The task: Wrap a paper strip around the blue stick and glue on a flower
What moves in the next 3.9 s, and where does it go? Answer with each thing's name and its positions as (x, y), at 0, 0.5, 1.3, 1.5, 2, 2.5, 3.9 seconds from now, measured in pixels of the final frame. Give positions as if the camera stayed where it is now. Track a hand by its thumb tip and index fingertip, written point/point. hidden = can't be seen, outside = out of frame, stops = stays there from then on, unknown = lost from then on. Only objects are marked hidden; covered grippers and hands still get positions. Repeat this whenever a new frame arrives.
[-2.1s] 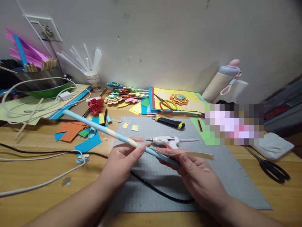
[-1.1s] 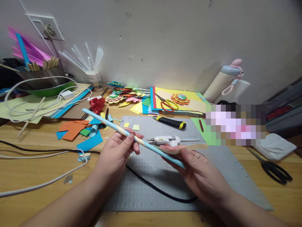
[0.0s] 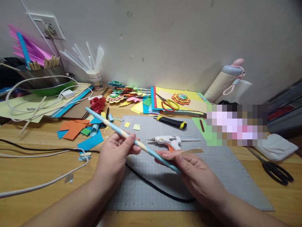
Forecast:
light blue paper stick: (134, 140) (135, 142) (132, 137) (130, 137) (134, 139) (125, 136) (112, 143)
beige paper strip: (177, 153) (181, 167) (182, 156) (182, 154) (186, 161) (183, 158) (179, 160)
left hand: (139, 133)/(132, 136) (139, 133)/(134, 138) (140, 134)/(132, 135) (139, 134)/(131, 134) (140, 135)/(132, 136) (140, 135)/(133, 137) (161, 170)/(153, 147)
right hand: (175, 155)/(165, 159) (167, 166)/(165, 161) (170, 159)/(166, 153) (172, 157)/(174, 146) (175, 160)/(187, 151) (174, 156)/(184, 150) (172, 158)/(179, 151)

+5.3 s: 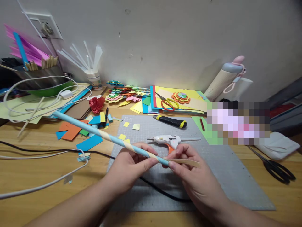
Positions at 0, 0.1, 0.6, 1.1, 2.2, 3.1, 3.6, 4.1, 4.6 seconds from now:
light blue paper stick: (113, 139) (112, 139) (82, 135) (98, 134) (78, 138) (83, 137) (84, 137) (85, 136) (104, 136)
beige paper strip: (176, 160) (176, 159) (138, 132) (152, 131) (152, 131) (151, 130) (151, 131) (152, 130) (163, 139)
white hot glue gun: (169, 141) (169, 141) (171, 141) (197, 125) (184, 144) (187, 140) (191, 135) (188, 135) (172, 142)
left hand: (159, 160)/(156, 157) (158, 157)/(155, 156) (135, 133)/(132, 134) (137, 134)/(135, 135) (138, 136)/(136, 135) (138, 136)/(136, 135) (137, 135)/(136, 135) (137, 135)/(136, 135) (143, 143)/(142, 142)
right hand: (170, 161)/(179, 157) (168, 163)/(174, 156) (174, 153)/(183, 155) (192, 137)/(187, 132) (177, 157)/(173, 158) (180, 150)/(175, 152) (182, 144)/(184, 155) (180, 142)/(178, 143) (180, 142)/(182, 156)

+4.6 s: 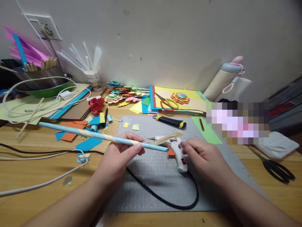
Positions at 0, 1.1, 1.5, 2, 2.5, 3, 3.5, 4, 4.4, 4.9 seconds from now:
light blue paper stick: (104, 137) (135, 138) (125, 134) (126, 135) (125, 135) (118, 130) (116, 131) (113, 131) stops
beige paper strip: (163, 139) (169, 149) (171, 154) (172, 158) (170, 159) (171, 157) (169, 162) (165, 163) (167, 156) (169, 160)
left hand: (142, 144)/(141, 142) (128, 131)/(133, 128) (129, 132)/(129, 136) (132, 132)/(130, 136) (130, 133)/(128, 132) (130, 132)/(126, 131) (129, 132)/(125, 131) (124, 131)/(119, 131) (127, 132)/(124, 130) (128, 130)/(124, 131)
right hand: (180, 142)/(182, 156) (183, 142)/(175, 147) (187, 143)/(190, 157) (187, 148)/(177, 157) (181, 149)/(171, 158) (181, 148)/(175, 159) (182, 161)/(177, 171) (174, 154)/(173, 166) (178, 149)/(178, 160) (178, 155)/(170, 161)

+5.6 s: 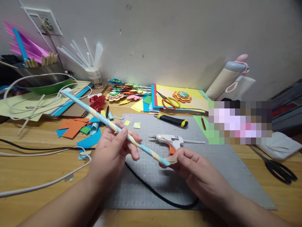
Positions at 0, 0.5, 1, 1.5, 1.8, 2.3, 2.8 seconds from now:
light blue paper stick: (116, 128) (116, 127) (116, 126) (122, 130) (120, 127) (109, 126) (103, 126)
beige paper strip: (169, 161) (171, 158) (170, 162) (170, 160) (170, 160) (156, 165) (145, 165)
left hand: (129, 128)/(124, 128) (135, 133)/(126, 129) (135, 132)/(125, 129) (135, 131)/(126, 131) (135, 131)/(127, 129) (124, 130)/(117, 128) (117, 131)/(111, 127)
right hand: (177, 153)/(173, 165) (179, 152)/(172, 157) (178, 161)/(172, 165) (179, 154)/(169, 154) (182, 156)/(173, 151) (197, 130)/(192, 137) (177, 156)/(182, 155)

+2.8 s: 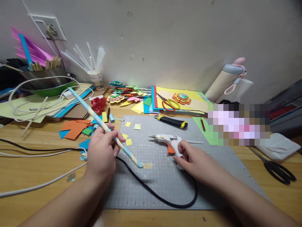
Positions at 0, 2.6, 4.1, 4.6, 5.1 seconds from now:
light blue paper stick: (106, 127) (93, 130) (99, 127) (104, 127) (102, 129)
beige paper strip: (145, 165) (155, 140) (155, 149) (135, 142) (130, 140)
scissors with red and yellow handles: (168, 103) hidden (184, 186) (180, 187) (202, 141)
small beige and blue paper offcut: hidden hidden (168, 148) (145, 152) (145, 152)
left hand: (119, 132)/(112, 128) (124, 127)/(117, 131) (132, 130)/(124, 133) (130, 131)/(122, 132) (128, 131)/(121, 130)

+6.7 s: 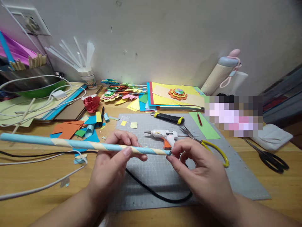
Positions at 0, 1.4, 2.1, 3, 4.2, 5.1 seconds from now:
light blue paper stick: (86, 145) (124, 137) (137, 136) (176, 122) (192, 135) (169, 151)
beige paper strip: (137, 150) (139, 148) (145, 153) (178, 136) (191, 133) (168, 150)
left hand: (134, 146)/(131, 147) (138, 138)/(133, 137) (142, 137)/(142, 137) (137, 138)/(134, 136) unknown
right hand: (171, 154)/(174, 156) (163, 153)/(160, 169) (155, 175)/(150, 181) (177, 143)/(171, 151) (195, 145)/(189, 151) (179, 167)/(178, 175)

